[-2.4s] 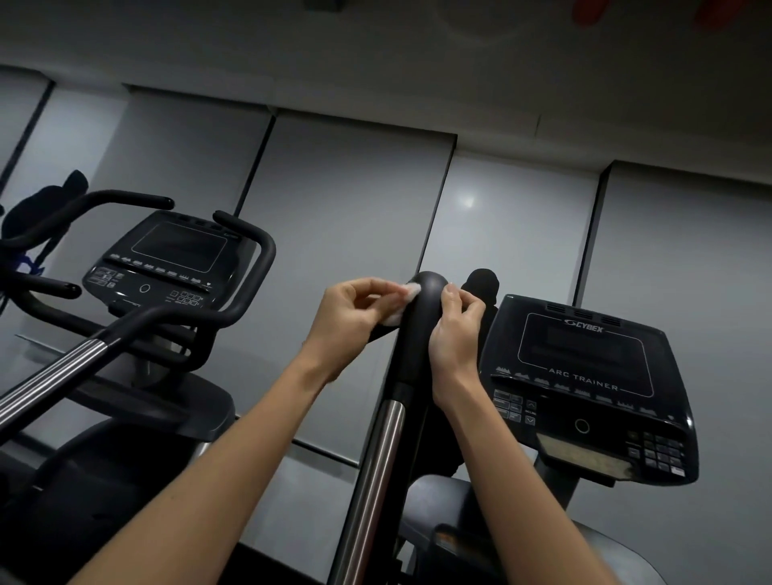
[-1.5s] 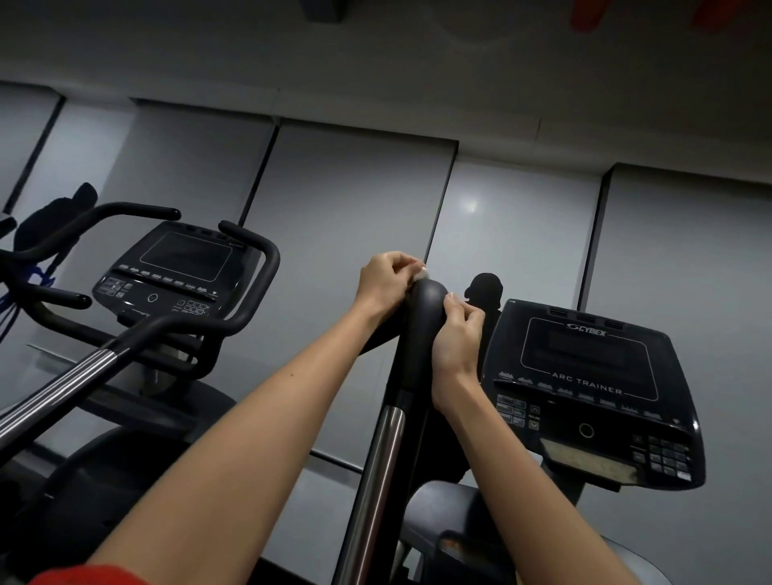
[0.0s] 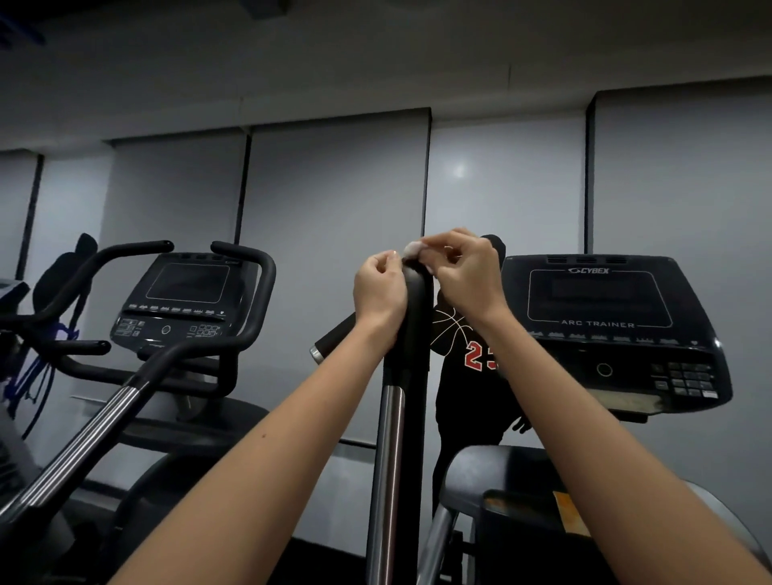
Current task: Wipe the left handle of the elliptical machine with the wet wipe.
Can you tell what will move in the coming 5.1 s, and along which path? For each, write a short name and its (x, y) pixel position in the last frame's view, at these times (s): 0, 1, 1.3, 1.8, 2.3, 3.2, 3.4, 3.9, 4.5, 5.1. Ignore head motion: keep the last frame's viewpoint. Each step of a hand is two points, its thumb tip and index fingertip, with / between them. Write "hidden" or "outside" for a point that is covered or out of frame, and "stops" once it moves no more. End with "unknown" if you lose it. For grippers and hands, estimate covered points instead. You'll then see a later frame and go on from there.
white wet wipe: (413, 251) (434, 273) (432, 268) hidden hidden hidden hidden (426, 257) (403, 255) (408, 250)
left hand: (390, 250)/(397, 254) (392, 255)/(402, 283) (391, 254)/(400, 281) unknown
right hand: (420, 249)/(415, 246) (434, 277)/(434, 268) (431, 273)/(427, 267) unknown

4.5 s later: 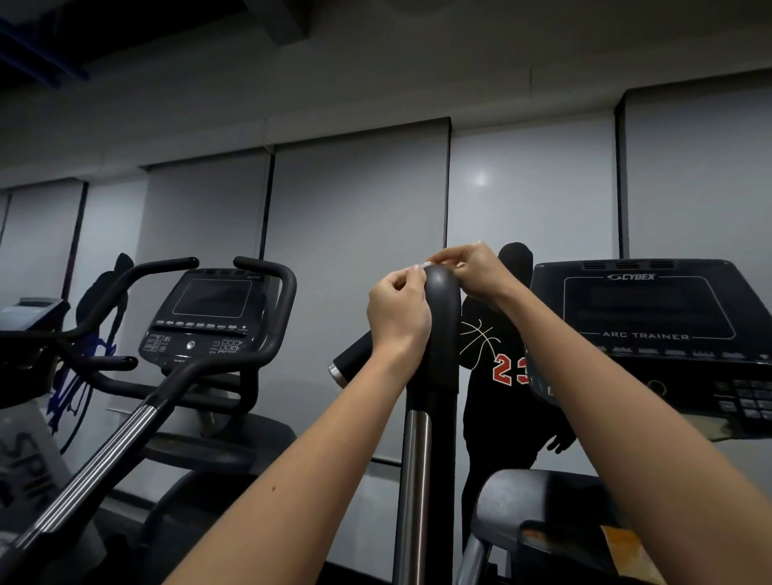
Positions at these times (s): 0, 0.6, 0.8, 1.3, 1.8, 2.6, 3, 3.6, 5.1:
white wet wipe: (426, 264) (431, 259) (433, 257) (426, 246) (408, 318) (405, 303) (415, 278) (415, 273) (349, 352)
left hand: (415, 265)/(431, 287) (413, 264)/(427, 275) (422, 269)/(420, 266) (432, 253)/(415, 231) (407, 313)/(403, 314) (410, 301)/(415, 290) (415, 278)/(414, 278) (415, 274)/(415, 278) (346, 353)/(348, 356)
right hand: (438, 273)/(426, 269) (436, 288)/(424, 286) (433, 258)/(424, 263) (433, 249)/(464, 217) (416, 262)/(422, 278) (422, 262)/(420, 284) (423, 263)/(416, 284) (425, 265)/(418, 282) (429, 261)/(423, 287)

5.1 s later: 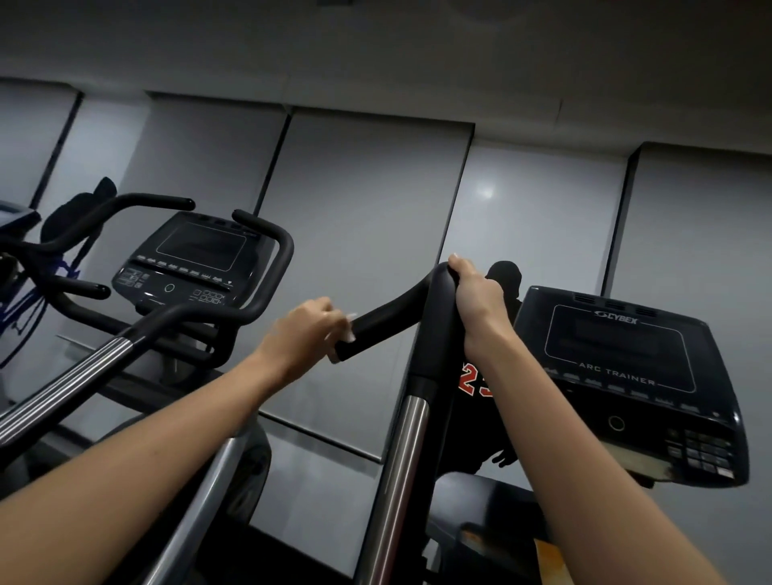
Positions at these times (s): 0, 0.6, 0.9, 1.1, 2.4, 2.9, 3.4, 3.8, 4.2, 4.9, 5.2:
white wet wipe: (347, 328) (361, 336) (353, 326) (407, 318) (404, 297) (402, 311) (354, 328) (405, 285) (326, 328) (358, 332) (347, 314)
left hand: (345, 328)/(345, 331) (351, 364)/(356, 360) (348, 336)/(345, 340) (407, 309)/(398, 303) (400, 297)/(400, 299) (399, 321)/(396, 320) (352, 339)/(349, 334) (403, 282)/(408, 281) (342, 326)/(348, 331) (358, 347)/(363, 344) (350, 314)/(348, 315)

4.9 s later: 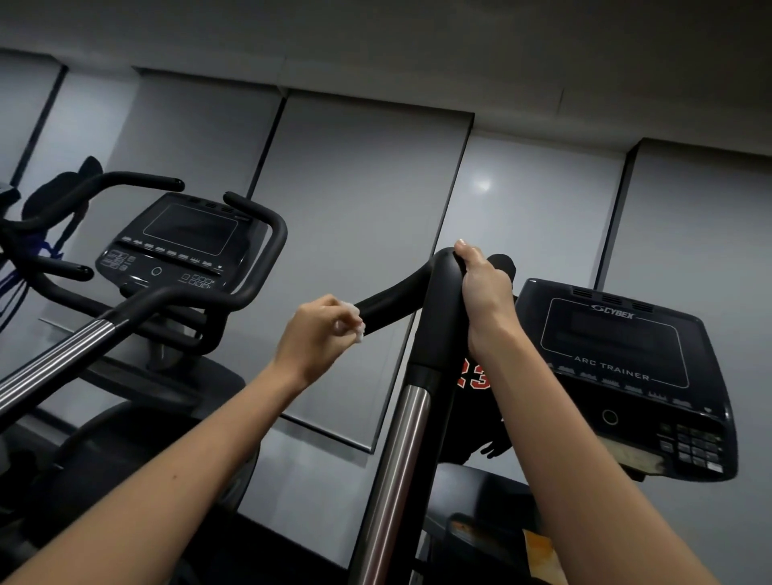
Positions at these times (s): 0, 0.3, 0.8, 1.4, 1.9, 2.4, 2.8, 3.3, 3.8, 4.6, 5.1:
white wet wipe: (353, 320) (342, 301) (342, 320) (347, 319) (336, 309) (374, 292) (378, 289) (389, 311) (395, 275) (433, 250) (425, 269)
left hand: (354, 334)/(359, 331) (346, 300)/(343, 301) (341, 312)/(350, 317) (347, 330)/(352, 319) (344, 312)/(338, 315) (378, 298)/(379, 301) (374, 292)/(378, 286) (384, 333)/(395, 325) (397, 275)/(397, 277) (434, 247)/(433, 248) (434, 283)/(433, 263)

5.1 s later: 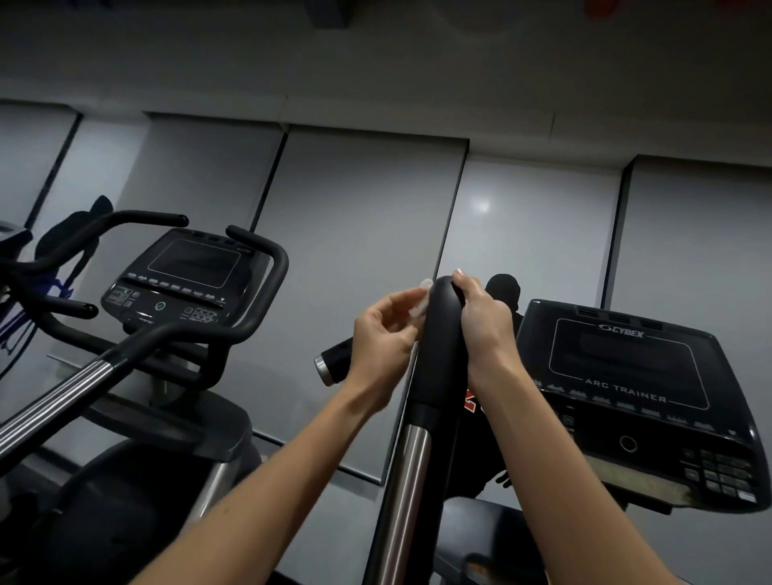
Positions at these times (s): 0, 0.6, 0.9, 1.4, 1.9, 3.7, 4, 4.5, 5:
white wet wipe: (422, 299) (390, 320) (435, 274) (471, 271) (460, 266) hidden hidden (478, 298) (468, 430)
left hand: (432, 313)/(430, 293) (390, 308)/(387, 310) (437, 270)/(434, 273) (450, 270)/(467, 230) (461, 260)/(465, 268) (457, 267)/(472, 278) (456, 268)/(468, 274) (458, 270)/(473, 281) (439, 400)/(462, 365)
right hand: (451, 270)/(429, 293) (453, 271)/(440, 305) (476, 277)/(441, 296) (522, 258)/(499, 237) (466, 262)/(458, 266) (397, 370)/(389, 370) (425, 342)/(421, 336) (486, 306)/(480, 304) (478, 419)/(470, 417)

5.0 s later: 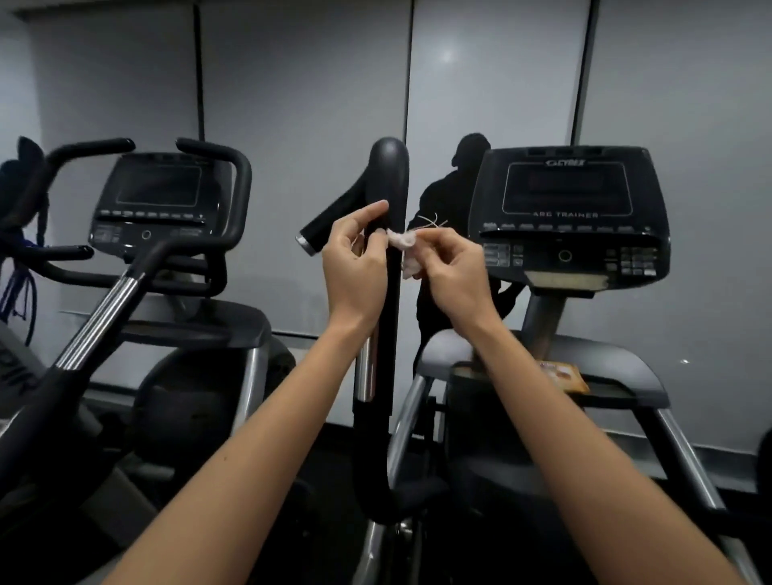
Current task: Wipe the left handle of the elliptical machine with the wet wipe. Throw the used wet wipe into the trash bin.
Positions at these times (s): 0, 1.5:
white wet wipe: (405, 247) outside
left hand: (381, 232)/(391, 202) outside
right hand: (413, 241)/(405, 238) outside

